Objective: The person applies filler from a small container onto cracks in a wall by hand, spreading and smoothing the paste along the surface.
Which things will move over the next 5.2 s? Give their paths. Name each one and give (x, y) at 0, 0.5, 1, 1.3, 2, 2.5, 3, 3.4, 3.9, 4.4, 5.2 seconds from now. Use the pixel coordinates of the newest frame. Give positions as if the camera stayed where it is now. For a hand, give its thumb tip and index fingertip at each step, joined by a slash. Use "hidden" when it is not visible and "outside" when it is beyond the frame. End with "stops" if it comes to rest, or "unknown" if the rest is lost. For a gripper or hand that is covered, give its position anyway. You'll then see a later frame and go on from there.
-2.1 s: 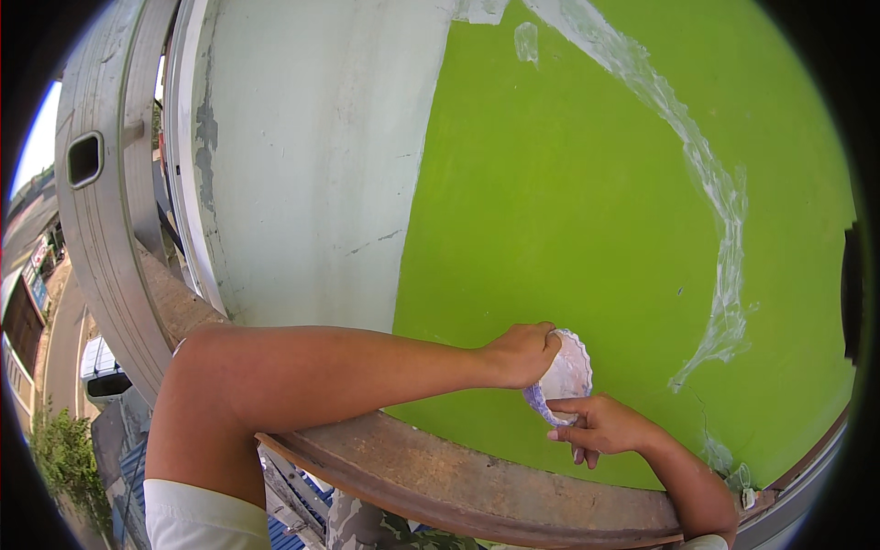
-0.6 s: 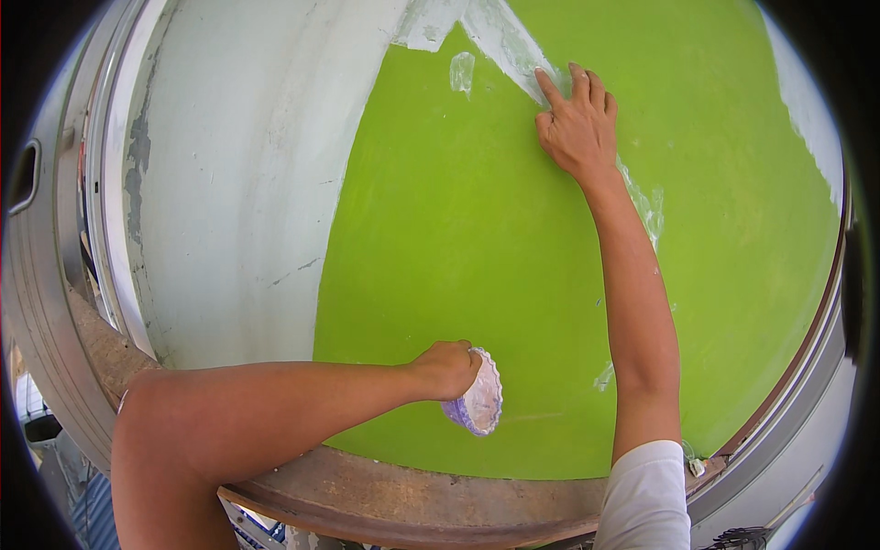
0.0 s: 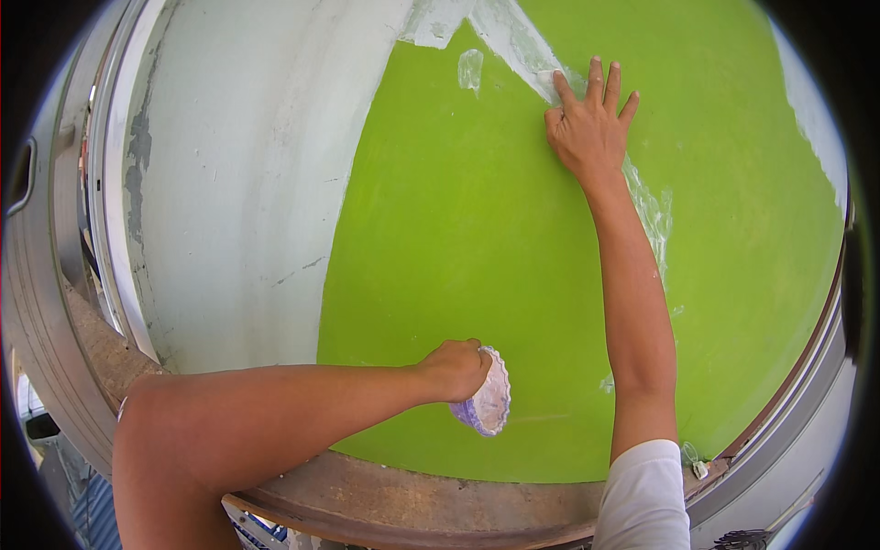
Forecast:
small purple bowl of filler: (484, 392) (484, 389) (491, 394) (490, 394) (488, 390) (485, 394) (489, 394) (485, 393) (485, 397) (482, 381) (438, 318)
left hand: (487, 352)/(471, 358) (489, 350)/(473, 357) (493, 353)/(477, 358) (493, 351)/(479, 357) (495, 351)/(479, 357) (492, 353)/(475, 357) (492, 353)/(476, 357) (490, 352)/(474, 355) (488, 357)/(471, 356) (484, 341)/(468, 344) (446, 272)/(439, 292)
right hand: (563, 109)/(561, 74) (558, 116)/(554, 81) (550, 99)/(550, 66) (531, 95)/(530, 66) (535, 85)/(554, 56) unknown

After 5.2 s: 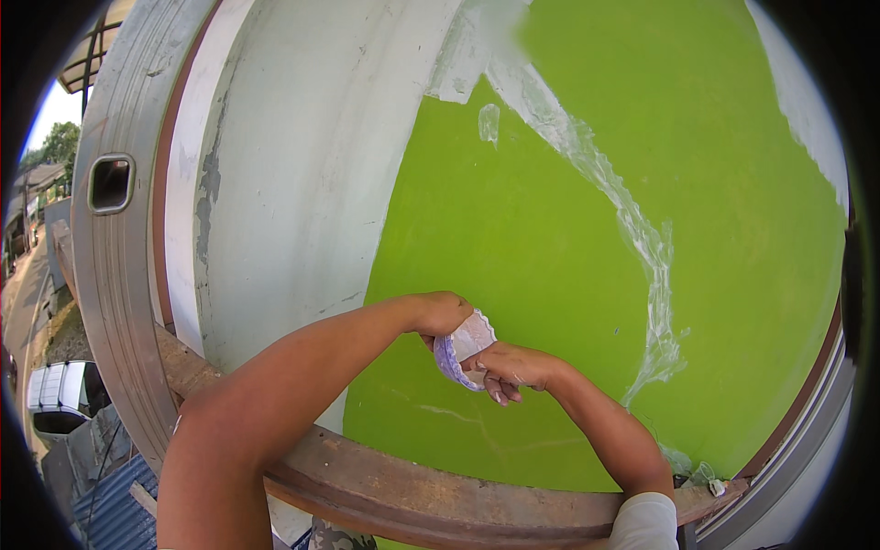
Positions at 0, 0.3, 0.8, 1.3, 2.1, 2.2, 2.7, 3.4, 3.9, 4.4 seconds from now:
small purple bowl of filler: (465, 349) (468, 338) (455, 270) (404, 261) (403, 270) (401, 274) (405, 281) (394, 286) (394, 288) (388, 293)
left hand: (472, 307)/(465, 326) (468, 295)/(469, 317) (436, 232)/(444, 260) (390, 225)/(398, 252) (389, 232)/(398, 258) (390, 237)/(398, 263) (395, 243)/(398, 270) (384, 246)/(389, 272) (383, 249)/(389, 275) (374, 253)/(381, 277)
right hand: (475, 369)/(459, 372) (494, 362)/(466, 364) (503, 128)/(494, 111) (498, 41)/(479, 26) stops

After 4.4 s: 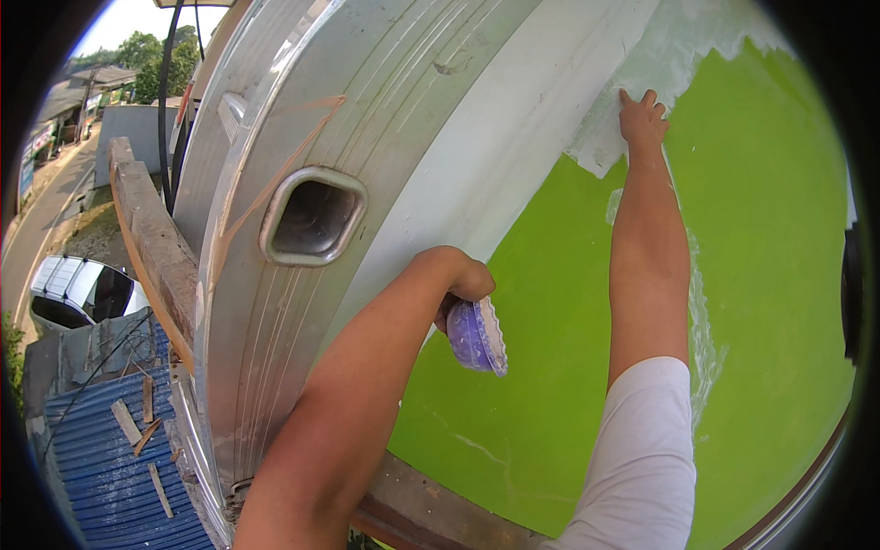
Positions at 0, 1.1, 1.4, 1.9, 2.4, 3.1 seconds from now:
small purple bowl of filler: (476, 334) (477, 337) (469, 336) (466, 327) (479, 332) (492, 363)
left hand: (475, 293)/(472, 316) (476, 298)/(473, 320) (477, 295)/(469, 319) (468, 293)/(463, 315) (482, 303)/(474, 321) (505, 340)/(490, 340)
right hand: (631, 109)/(621, 91) (628, 110)/(621, 96) (631, 115)/(621, 98) (661, 139)/(647, 114) (554, 462)/(534, 429) (526, 465)/(486, 451)

